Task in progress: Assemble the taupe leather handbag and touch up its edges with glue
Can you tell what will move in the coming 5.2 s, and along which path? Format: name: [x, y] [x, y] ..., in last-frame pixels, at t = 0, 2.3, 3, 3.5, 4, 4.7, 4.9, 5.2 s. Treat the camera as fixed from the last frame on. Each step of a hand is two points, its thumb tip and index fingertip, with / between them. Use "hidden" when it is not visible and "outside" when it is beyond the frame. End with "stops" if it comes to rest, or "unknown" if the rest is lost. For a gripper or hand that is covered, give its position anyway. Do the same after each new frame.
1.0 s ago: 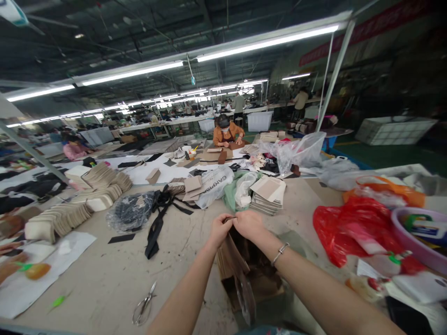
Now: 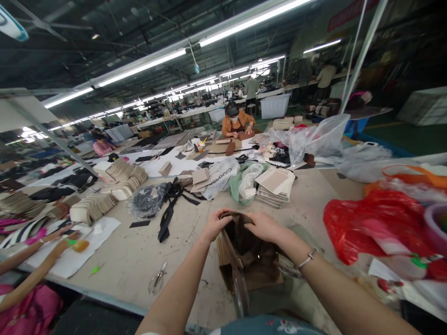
taupe leather handbag: [244, 248] [250, 234] [241, 241] stops
left hand: [232, 217]/[233, 213] [214, 225]/[211, 224] [217, 244]/[221, 226] [223, 234]/[221, 225] [220, 239]/[214, 223] [217, 239]/[219, 235] [218, 239]/[218, 229] [218, 240]/[215, 225]
right hand: [247, 226]/[239, 220] [260, 243]/[258, 235] [260, 256]/[256, 238] [252, 235]/[243, 220] [227, 230]/[219, 227] [230, 229]/[224, 230] [230, 231]/[222, 233] [225, 236]/[219, 236]

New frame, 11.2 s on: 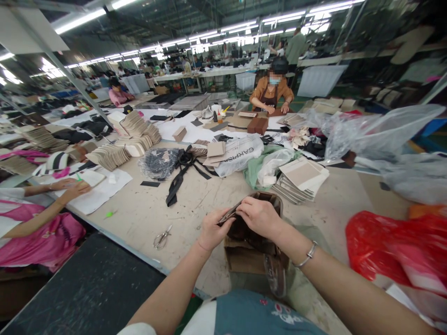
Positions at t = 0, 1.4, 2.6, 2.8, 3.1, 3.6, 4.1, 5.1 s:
taupe leather handbag: [254, 231] [256, 227] [255, 225] [255, 225] [255, 225] [256, 225] [255, 224] [253, 221]
left hand: [233, 219]/[232, 210] [229, 215]/[233, 211] [231, 213]/[234, 208] [231, 213]/[235, 208] [231, 211]/[234, 210] [232, 210]/[232, 214] [233, 208]/[236, 207] [236, 211]/[235, 202]
right hand: [238, 211]/[238, 212] [243, 204]/[248, 208] [240, 205]/[243, 208] [240, 205]/[244, 207] [239, 204]/[244, 206] [240, 204]/[241, 204] [238, 202]/[240, 203] [246, 198]/[244, 196]

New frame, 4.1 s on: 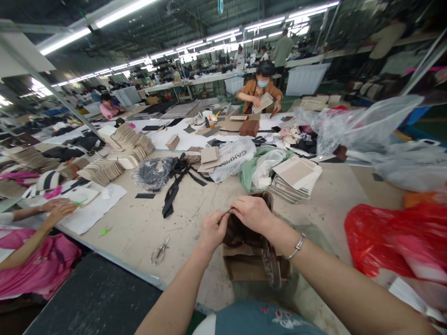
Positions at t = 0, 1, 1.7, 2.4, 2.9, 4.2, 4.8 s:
right hand: [232, 209]/[234, 210] [239, 204]/[238, 203] [233, 215]/[229, 216] stops

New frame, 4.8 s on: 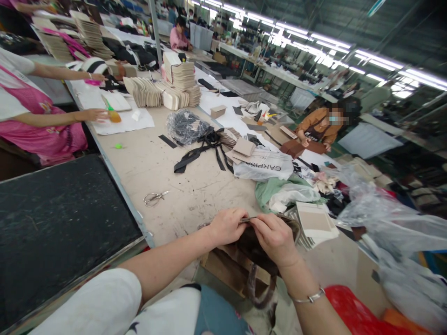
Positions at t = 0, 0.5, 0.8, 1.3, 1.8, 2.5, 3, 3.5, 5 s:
taupe leather handbag: [261, 246] [260, 246] [261, 243] [262, 244] [258, 234] [254, 232] [258, 229] [260, 231] [266, 237]
left hand: [245, 224]/[247, 221] [245, 223]/[246, 221] [251, 224]/[249, 218] [249, 218]/[250, 217] [247, 210]/[244, 215] [249, 217]/[250, 209] [246, 205]/[241, 210] [250, 209]/[243, 215] [265, 211]/[262, 207]
right hand: [256, 225]/[250, 223] [256, 226]/[251, 224] [262, 221]/[258, 219] [260, 216]/[260, 220] [258, 208]/[260, 206] [259, 204]/[258, 206] [271, 214]/[274, 204] [277, 211]/[277, 213] [281, 243]/[311, 219]

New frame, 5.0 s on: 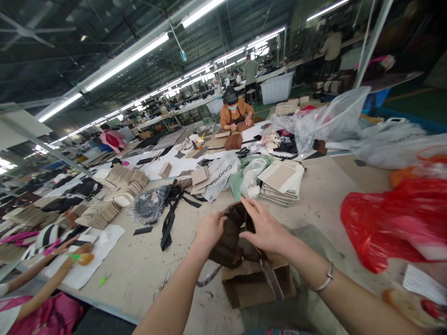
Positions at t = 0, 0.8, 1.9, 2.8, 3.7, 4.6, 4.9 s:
taupe leather handbag: [235, 237] [239, 243] [245, 250] [236, 252] [231, 251] [235, 248] [236, 246]
right hand: [243, 232]/[241, 197] [259, 258]/[258, 218] [270, 239]/[264, 235] [262, 232]/[251, 217] [251, 230]/[240, 227] [251, 223]/[246, 215] [251, 223]/[247, 215]

